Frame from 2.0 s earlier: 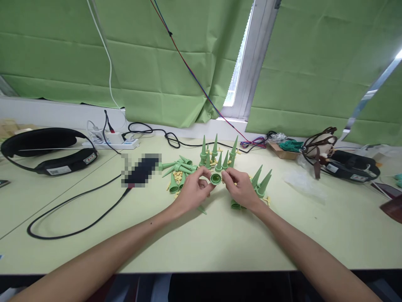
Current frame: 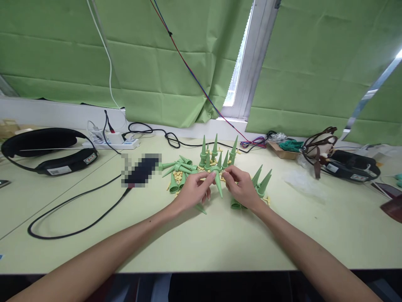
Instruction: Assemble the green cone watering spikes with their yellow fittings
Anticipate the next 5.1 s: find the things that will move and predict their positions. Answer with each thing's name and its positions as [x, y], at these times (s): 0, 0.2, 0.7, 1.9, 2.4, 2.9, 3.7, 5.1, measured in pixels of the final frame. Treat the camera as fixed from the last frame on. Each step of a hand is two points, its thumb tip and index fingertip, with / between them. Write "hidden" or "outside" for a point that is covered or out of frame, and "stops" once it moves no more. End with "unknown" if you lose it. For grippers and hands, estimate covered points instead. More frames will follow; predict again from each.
left hand: [217, 175]/[214, 187] [220, 180]/[214, 184] [220, 184]/[215, 178] [220, 180]/[217, 178] [221, 182]/[219, 178] [218, 183]/[220, 176] [220, 180]/[214, 186] [215, 171]/[217, 187]

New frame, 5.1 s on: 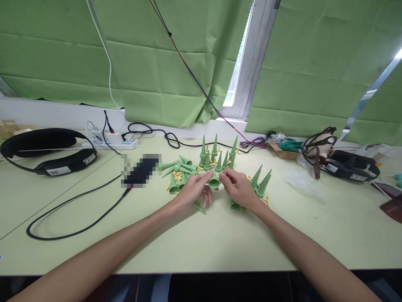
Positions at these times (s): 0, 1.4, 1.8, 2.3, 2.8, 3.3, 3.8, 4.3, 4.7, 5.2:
left hand: [215, 172]/[216, 187] [218, 184]/[216, 180] [219, 182]/[215, 171] [214, 172]/[213, 190] [220, 178]/[214, 188] [221, 187]/[215, 181] [219, 180]/[213, 190] [211, 168]/[216, 190] [215, 173]/[216, 187] [220, 181]/[216, 181]

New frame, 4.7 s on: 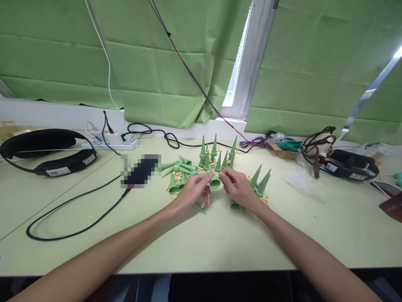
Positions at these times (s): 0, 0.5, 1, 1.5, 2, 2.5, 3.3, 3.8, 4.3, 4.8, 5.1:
green cone watering spike: [214, 180] [212, 176] [212, 177] [212, 177] [214, 180] [216, 174] [215, 182] [216, 175] [215, 171] [211, 179] [214, 179]
left hand: [214, 173]/[215, 187] [219, 181]/[216, 181] [218, 183]/[216, 178] [218, 184]/[217, 177] [217, 185]/[217, 178] [216, 179]/[209, 176] [220, 179]/[212, 188] [219, 183]/[213, 183] [217, 176]/[212, 183] [209, 166]/[214, 187] [213, 170]/[215, 184]

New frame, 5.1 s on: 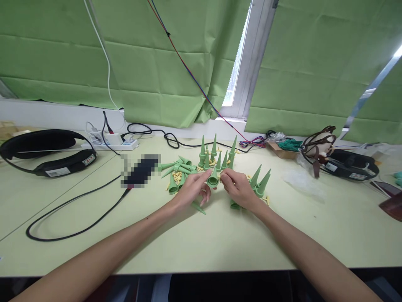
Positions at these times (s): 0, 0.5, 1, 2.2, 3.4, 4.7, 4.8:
left hand: [212, 170]/[214, 184] [220, 184]/[216, 180] [217, 181]/[214, 175] [222, 188]/[216, 180] [218, 178]/[215, 186] [217, 184]/[218, 177] [216, 182]/[213, 174]

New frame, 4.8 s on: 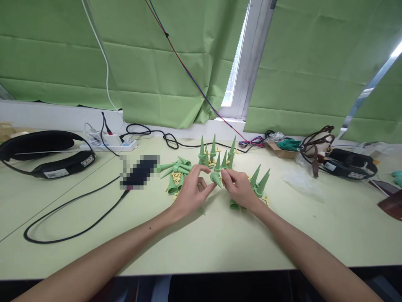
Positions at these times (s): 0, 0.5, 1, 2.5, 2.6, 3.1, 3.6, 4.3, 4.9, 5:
left hand: [216, 182]/[212, 175] [219, 178]/[213, 188] [219, 186]/[215, 179] [220, 182]/[218, 182] [220, 183]/[218, 180] [220, 184]/[218, 178] [218, 182]/[213, 175] [217, 177]/[215, 190] [221, 187]/[214, 181] [220, 187]/[215, 181]

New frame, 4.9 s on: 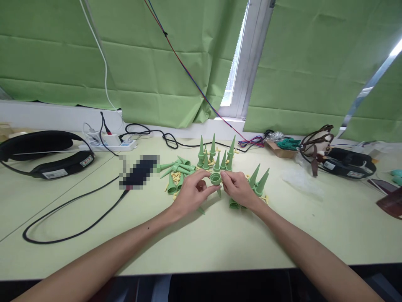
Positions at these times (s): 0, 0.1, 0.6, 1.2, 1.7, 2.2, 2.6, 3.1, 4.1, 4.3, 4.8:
left hand: [220, 187]/[214, 181] [219, 187]/[214, 181] [217, 183]/[212, 185] [215, 175]/[215, 186] [218, 186]/[216, 183] [215, 185]/[213, 173] [214, 175]/[213, 192] [219, 182]/[213, 190] [214, 183]/[213, 179] [212, 175]/[211, 184] [215, 176]/[213, 186]

